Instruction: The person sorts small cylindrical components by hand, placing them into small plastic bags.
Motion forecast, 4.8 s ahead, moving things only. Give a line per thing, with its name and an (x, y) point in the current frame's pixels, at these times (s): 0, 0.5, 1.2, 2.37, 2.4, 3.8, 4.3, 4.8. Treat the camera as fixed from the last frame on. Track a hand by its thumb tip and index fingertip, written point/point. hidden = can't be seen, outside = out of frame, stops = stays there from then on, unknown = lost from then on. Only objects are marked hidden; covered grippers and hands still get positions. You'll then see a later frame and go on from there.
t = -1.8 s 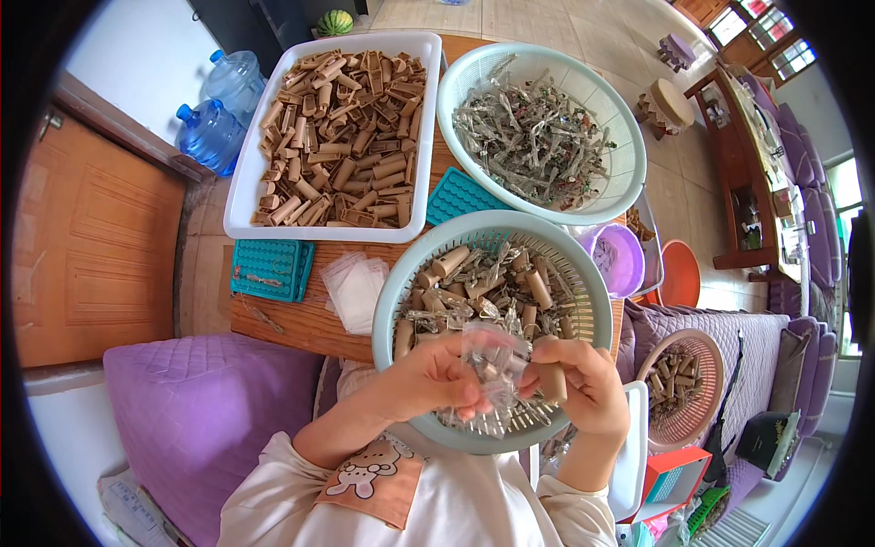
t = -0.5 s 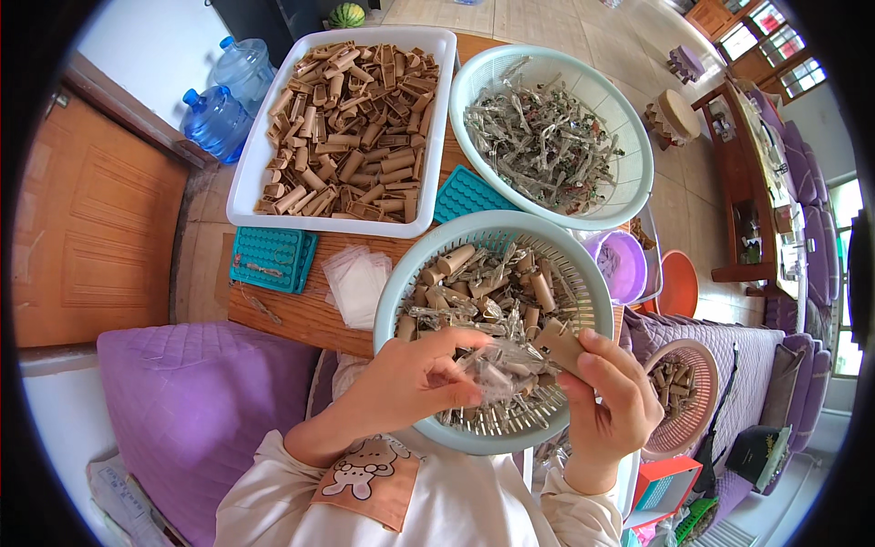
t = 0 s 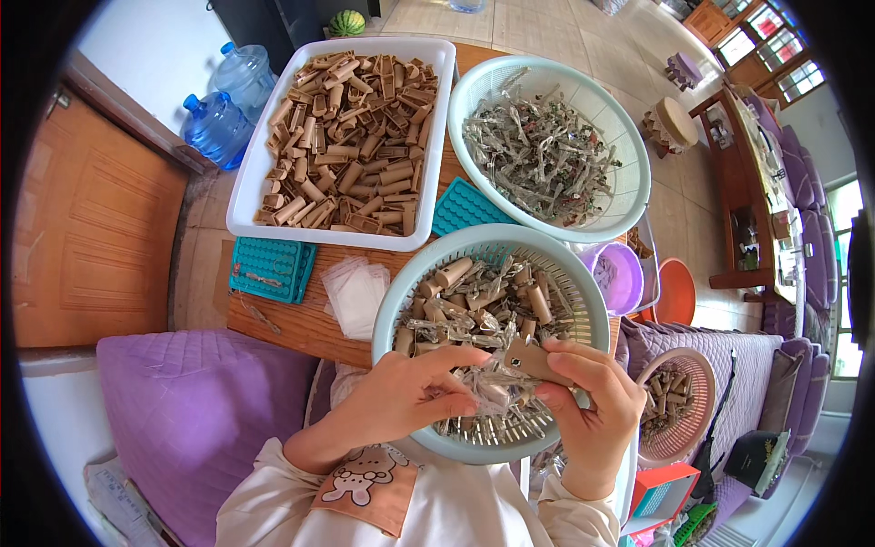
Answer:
small clear plastic bag: (488, 387) (489, 393) (482, 390) (468, 380) (467, 377) (491, 366) (484, 369) (486, 373)
tan cylindrical component with clear strip: (536, 362) (527, 370) (532, 368) (464, 375) (464, 374) (487, 382) stops
left hand: (474, 406)/(483, 354) (475, 411)/(483, 358) (465, 412)/(475, 358) (466, 349)/(477, 351) (466, 346)/(478, 348) (436, 316)/(440, 301) (476, 380)/(489, 363) (394, 264)/(399, 268)
right hand: (538, 383)/(558, 359) (536, 389)/(551, 366) (535, 390)/(550, 361) (485, 374)/(487, 357) (483, 375)/(485, 359) (504, 361)/(494, 351) (485, 383)/(479, 349) (500, 378)/(499, 357)

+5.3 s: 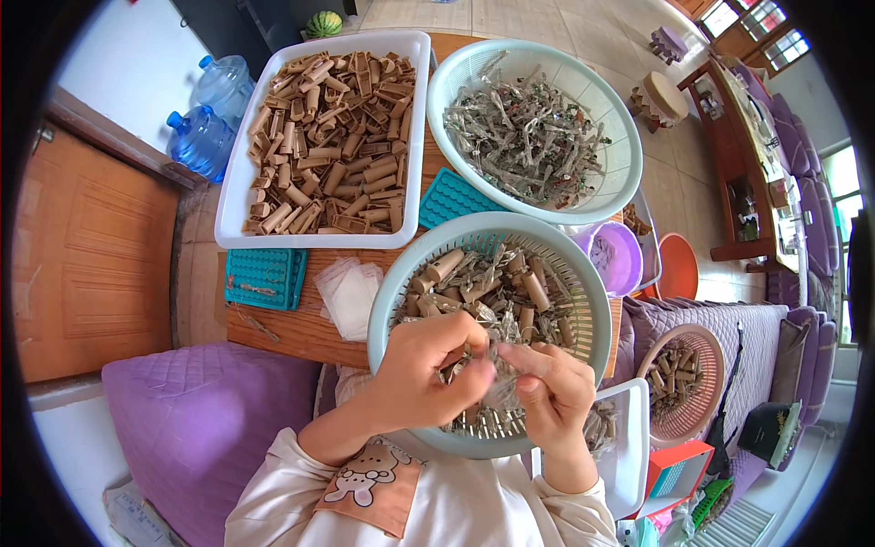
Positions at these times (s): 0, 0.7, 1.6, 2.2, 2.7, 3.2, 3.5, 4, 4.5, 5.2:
small clear plastic bag: (500, 375) (631, 430) hidden hidden hidden hidden hidden hidden hidden hidden
tan cylindrical component with clear strip: (500, 388) (630, 434) hidden hidden hidden hidden hidden hidden hidden hidden
small clear plastic bag: hidden hidden hidden hidden hidden hidden (337, 284) (333, 285) (344, 295) (514, 378)
tan cylindrical component with clear strip: hidden hidden hidden hidden hidden hidden (539, 286) (568, 281) (562, 300) (539, 326)
left hand: (481, 361)/(477, 355) (158, 227)/(230, 207) (178, 194)/(181, 173) (327, 319)/(324, 314) (343, 306)/(349, 297) (355, 303)/(333, 311) (346, 311)/(331, 314) (341, 301)/(317, 288) (352, 305)/(356, 307) (497, 396)/(500, 375)
right hand: (513, 374)/(508, 350) (658, 409)/(646, 418) (583, 345)/(590, 326) (588, 505)/(589, 458) (563, 527)/(545, 510) (529, 295)/(546, 280) (543, 296)/(548, 281) (578, 337)/(563, 286) (582, 328)/(559, 305) (549, 337)/(560, 310)

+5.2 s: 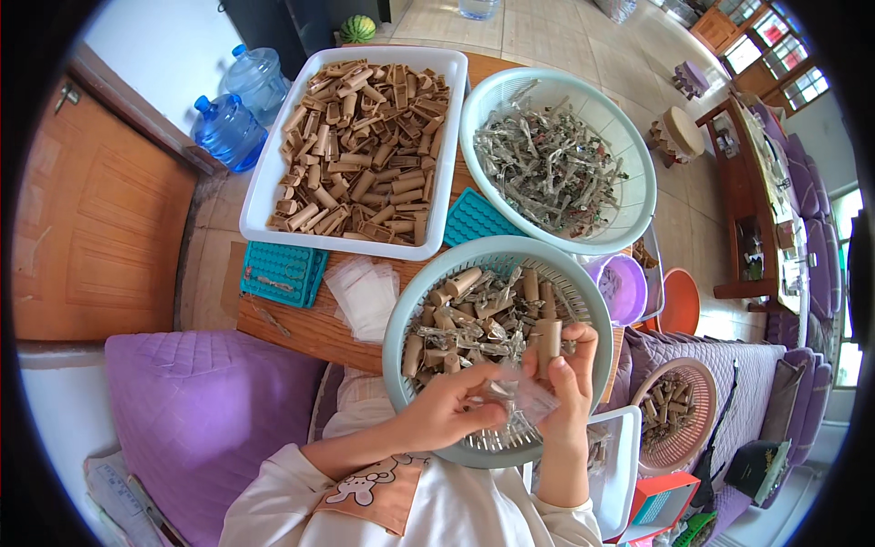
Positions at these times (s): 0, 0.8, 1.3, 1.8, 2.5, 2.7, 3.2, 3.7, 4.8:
small clear plastic bag: (520, 392) (493, 349) (500, 355) (520, 369) (517, 358) (531, 359) (531, 371) (534, 374) (532, 362)
tan cylindrical component with clear strip: (548, 346) (599, 349) (552, 349) (539, 366) (510, 360) (516, 365) (517, 369) (520, 372) (515, 363)
left hand: (503, 407)/(507, 388) (491, 375)/(484, 338) (492, 381)/(492, 340) (510, 398)/(516, 348) (515, 374)/(520, 335) (531, 377)/(535, 339) (526, 395)/(533, 354) (530, 397)/(539, 352) (536, 371)/(539, 331)
right hand: (557, 357)/(569, 333) (596, 366)/(607, 335) (565, 365)/(571, 341) (551, 376)/(559, 355) (503, 394)/(518, 358) (531, 390)/(544, 356) (552, 382)/(567, 362) (572, 378)/(586, 364) (533, 392)/(573, 351)

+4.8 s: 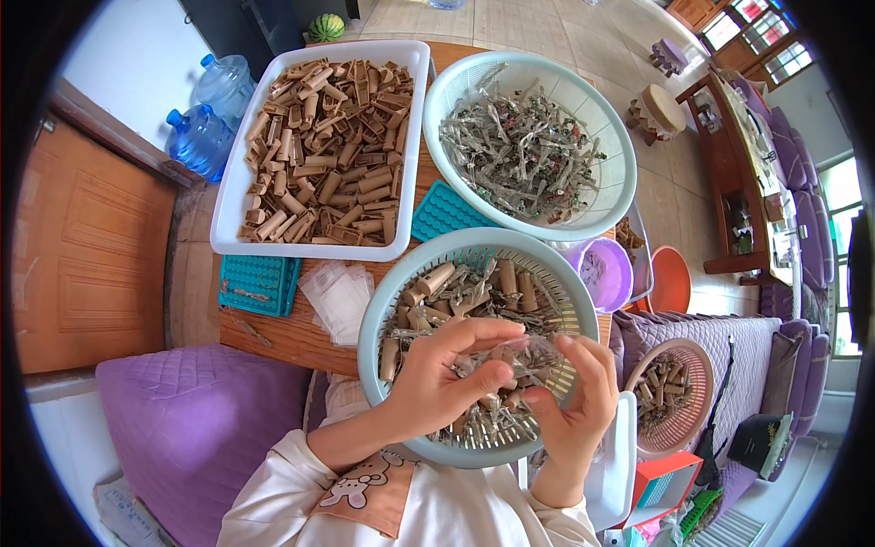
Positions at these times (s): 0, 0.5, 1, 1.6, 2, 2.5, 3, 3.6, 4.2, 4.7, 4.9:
small clear plastic bag: (509, 361) (501, 369) (503, 381) (489, 368) (509, 394) (507, 401) (528, 449) (577, 444) hidden hidden hidden
tan cylindrical component with clear strip: (489, 364) (490, 372) (494, 383) (500, 397) (503, 406) (507, 411) (527, 458) (573, 448) hidden hidden hidden
left hand: (511, 372)/(514, 328) (501, 392)/(494, 325) (506, 398)/(510, 366) (477, 364)/(484, 353) (419, 347)/(429, 358) (488, 374)/(490, 369) (506, 422)/(515, 424) (395, 358)/(399, 353) (302, 316)/(303, 310) stops
right hand: (511, 393)/(550, 348) (515, 371)/(513, 355) (509, 366)/(500, 356) (490, 378)/(488, 362) (530, 381)/(524, 374) (544, 379)/(527, 374) (567, 425)/(546, 443) (581, 457)/(591, 449) (538, 352)/(539, 330) (558, 326)/(566, 309) (552, 321)/(559, 304)

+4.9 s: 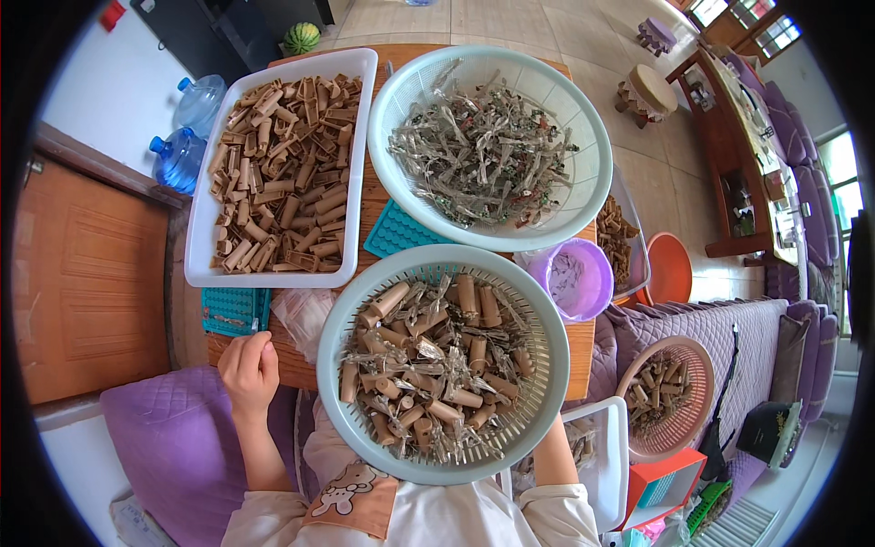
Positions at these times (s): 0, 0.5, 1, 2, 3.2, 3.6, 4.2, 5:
gray-green round basket of tan components: (443, 364) (443, 364) (453, 371) (593, 463) (440, 366) stops
left hand: (265, 341)/(265, 335) (333, 379)/(322, 366) (365, 416)/(366, 397) (524, 486)/(543, 423) (172, 294)/(168, 277) (152, 236)/(149, 214) (303, 345)/(304, 311) (448, 419)/(458, 405)
right hand: (526, 333)/(534, 314) (532, 351)/(539, 333) (536, 356)/(544, 339) (532, 400)/(541, 387) outside/(518, 530) outside (408, 384)/(390, 362) (496, 380)/(469, 359)

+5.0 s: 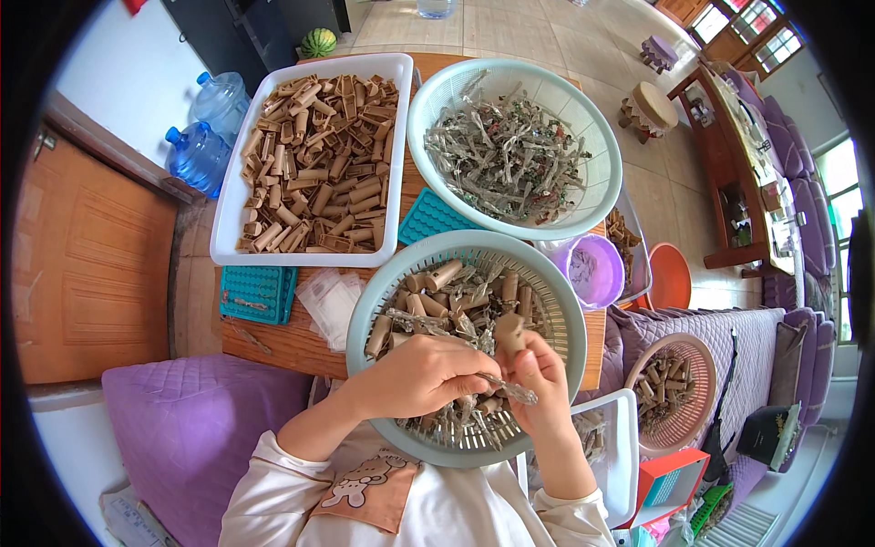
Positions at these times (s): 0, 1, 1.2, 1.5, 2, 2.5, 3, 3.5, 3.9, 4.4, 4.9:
small clear plastic bag: hidden hidden hidden (325, 295) (325, 295) (322, 296) (330, 293) (334, 300) (448, 304) (452, 338) (457, 339)
tan cylindrical component with clear strip: (510, 335) (456, 369) (481, 373) (501, 373) (498, 371) (496, 372) (496, 373) (518, 351) (516, 321) (488, 337) (484, 354)
left hand: (485, 389)/(494, 376) (445, 392)/(420, 380) (335, 327)/(335, 321) (331, 320)/(319, 300) (338, 315)/(325, 308) (333, 314)/(311, 304) (332, 311)/(315, 291) (325, 324)/(311, 304) (426, 359)/(411, 314) (442, 373)/(426, 324) (462, 383)/(446, 309)
right hand: (529, 350)/(500, 335) (463, 388)/(458, 360) (491, 386)/(482, 358) (511, 385)/(501, 361) (505, 382)/(500, 359) (505, 385)/(497, 362) (504, 382)/(498, 360) (529, 363)/(528, 337) (521, 342)/(529, 302) (497, 347)/(506, 320) (498, 354)/(501, 335)

